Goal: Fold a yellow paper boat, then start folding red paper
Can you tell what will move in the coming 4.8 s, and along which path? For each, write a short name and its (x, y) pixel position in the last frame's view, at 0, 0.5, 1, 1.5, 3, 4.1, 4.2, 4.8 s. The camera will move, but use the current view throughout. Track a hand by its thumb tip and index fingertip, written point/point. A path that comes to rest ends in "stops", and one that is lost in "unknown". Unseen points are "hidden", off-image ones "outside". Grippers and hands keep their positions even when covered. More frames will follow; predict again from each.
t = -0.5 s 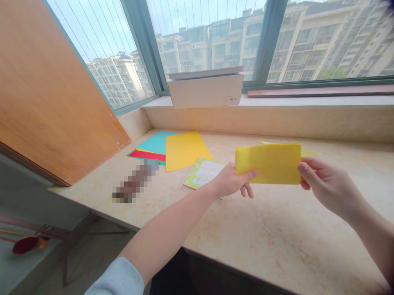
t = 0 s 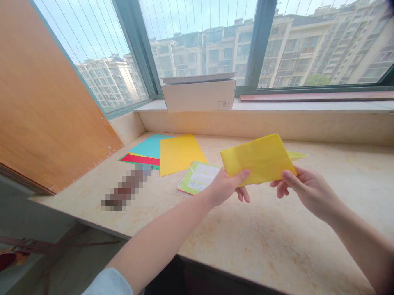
yellow origami paper with folds: (259, 161) (258, 161) (263, 172) (263, 162) (257, 174) (261, 181) stops
left hand: (254, 171)/(255, 171) (256, 173)/(260, 174) (232, 160)/(270, 176) (259, 182)/(254, 155) (248, 170)/(245, 151) (256, 186)/(249, 169) (257, 186)/(249, 169) (258, 186)/(253, 168)
right hand: (282, 172)/(275, 181) (279, 169)/(275, 189) (286, 167)/(294, 187) (300, 155)/(277, 151) (269, 180)/(254, 167) (270, 191)/(256, 178) stops

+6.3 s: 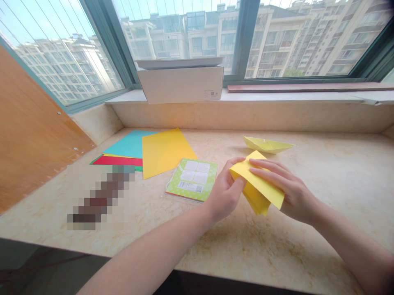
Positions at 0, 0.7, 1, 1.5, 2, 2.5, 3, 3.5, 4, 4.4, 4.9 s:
yellow origami paper with folds: (256, 181) (255, 179) (254, 177) (259, 175) (251, 170) (252, 167) (254, 172) (243, 188) (241, 191) stops
left hand: (251, 176)/(248, 163) (243, 174)/(241, 157) (248, 178)/(247, 153) (244, 165)/(241, 179) (236, 161)/(228, 153) (253, 174)/(250, 156) unknown
right hand: (264, 185)/(251, 171) (267, 181)/(254, 169) (262, 203)/(252, 167) (264, 171)/(251, 169) (272, 164)/(249, 155) (257, 179)/(250, 155) (274, 166)/(263, 160) (262, 178)/(245, 170) (258, 184)/(237, 178) (264, 194)/(242, 183) (262, 193)/(255, 194)

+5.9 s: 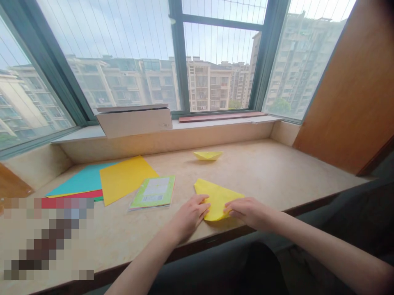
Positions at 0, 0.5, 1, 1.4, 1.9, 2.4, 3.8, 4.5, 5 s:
yellow origami paper with folds: (217, 202) (215, 199) (215, 204) (216, 204) (205, 196) (210, 201) (202, 201) (208, 194) (214, 199)
left hand: (208, 210)/(212, 210) (208, 211)/(211, 200) (199, 207)/(199, 197) (201, 208)/(203, 198) (198, 212)/(204, 199) (201, 211)/(204, 201) (185, 193)/(193, 189) (196, 195)/(197, 184) (212, 199)/(219, 195)
right hand: (230, 215)/(226, 219) (225, 217)/(221, 214) (232, 245)/(220, 230) (236, 233)/(224, 222) (218, 197)/(215, 194) (232, 206)/(227, 206) (202, 195)/(199, 184) (215, 178)/(214, 173) (210, 172)/(206, 183)

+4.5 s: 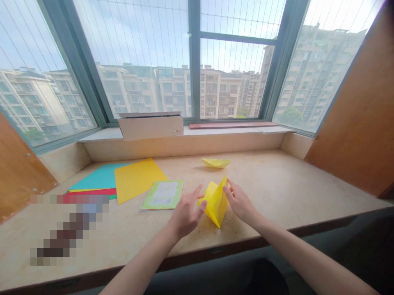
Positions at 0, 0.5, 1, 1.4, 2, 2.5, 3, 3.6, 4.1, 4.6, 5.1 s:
yellow origami paper with folds: (216, 202) (223, 208) (220, 196) (219, 202) (217, 207) (218, 207) (217, 205) (226, 199) (224, 194) (222, 192) (219, 192)
left hand: (205, 201)/(206, 190) (221, 207)/(228, 204) (218, 211)/(221, 201) (214, 193)/(215, 198) (210, 192)/(218, 187) (212, 192)/(219, 189) (209, 195)/(215, 194) (216, 204)/(214, 201) (214, 200)/(214, 203) (216, 202)/(218, 201) (218, 203)/(216, 202)
right hand: (224, 186)/(222, 181) (220, 180)/(215, 190) (226, 187)/(223, 189) (230, 193)/(219, 191) (228, 197)/(215, 194) (232, 210)/(223, 196) (229, 196)/(224, 197) (231, 233)/(221, 217) (239, 209)/(231, 207) (239, 201)/(233, 200) (228, 191)/(231, 195)

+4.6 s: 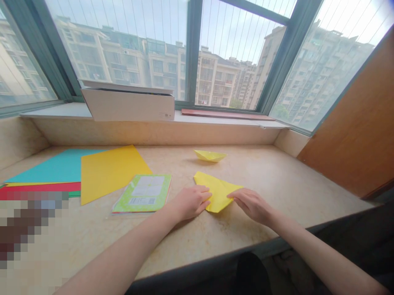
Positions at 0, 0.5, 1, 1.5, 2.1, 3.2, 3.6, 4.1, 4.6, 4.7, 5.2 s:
yellow origami paper with folds: (217, 192) (212, 191) (212, 189) (213, 189) (213, 189) (213, 188) (213, 189) (214, 190) (213, 193) (213, 191) (208, 198)
left hand: (209, 204)/(210, 202) (211, 204)/(209, 203) (217, 205)/(218, 196) (214, 202)/(216, 198) (216, 206)/(216, 199) (214, 203)/(213, 203) (216, 204)/(214, 203) (217, 206)/(213, 188) (220, 217)/(214, 199) (217, 213)/(213, 200) (197, 187)/(200, 180)
right hand: (235, 203)/(228, 202) (222, 190)/(225, 195) (220, 193)/(218, 187) (219, 192)/(216, 183) (220, 194)/(212, 184) (217, 190)/(214, 182) (219, 194)/(213, 198) (218, 199)/(207, 196) (219, 208)/(209, 196) (221, 204)/(212, 196) (210, 179)/(207, 177)

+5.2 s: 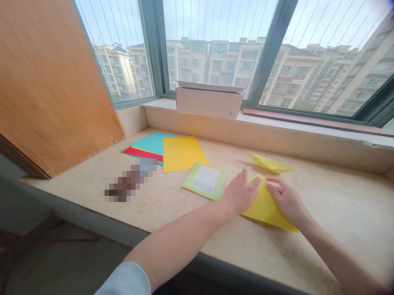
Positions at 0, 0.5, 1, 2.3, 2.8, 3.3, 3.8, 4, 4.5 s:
yellow origami paper with folds: (266, 206) (259, 203) (257, 196) (262, 194) (271, 188) (270, 173) (275, 181) (270, 168) (267, 170)
left hand: (257, 190)/(260, 183) (257, 214)/(250, 204) (247, 209)/(249, 206) (257, 206)/(259, 203) (263, 192)/(261, 187) (267, 181)/(265, 164) (266, 198)/(272, 172) (273, 186)/(263, 164) (264, 166)/(261, 163)
right hand: (272, 186)/(266, 183) (270, 221)/(259, 204) (283, 215)/(267, 210) (277, 211)/(270, 210) (290, 189)/(280, 190) (284, 152)/(283, 164) (294, 158)/(283, 160) (284, 172)/(278, 151) (269, 174)/(277, 152)

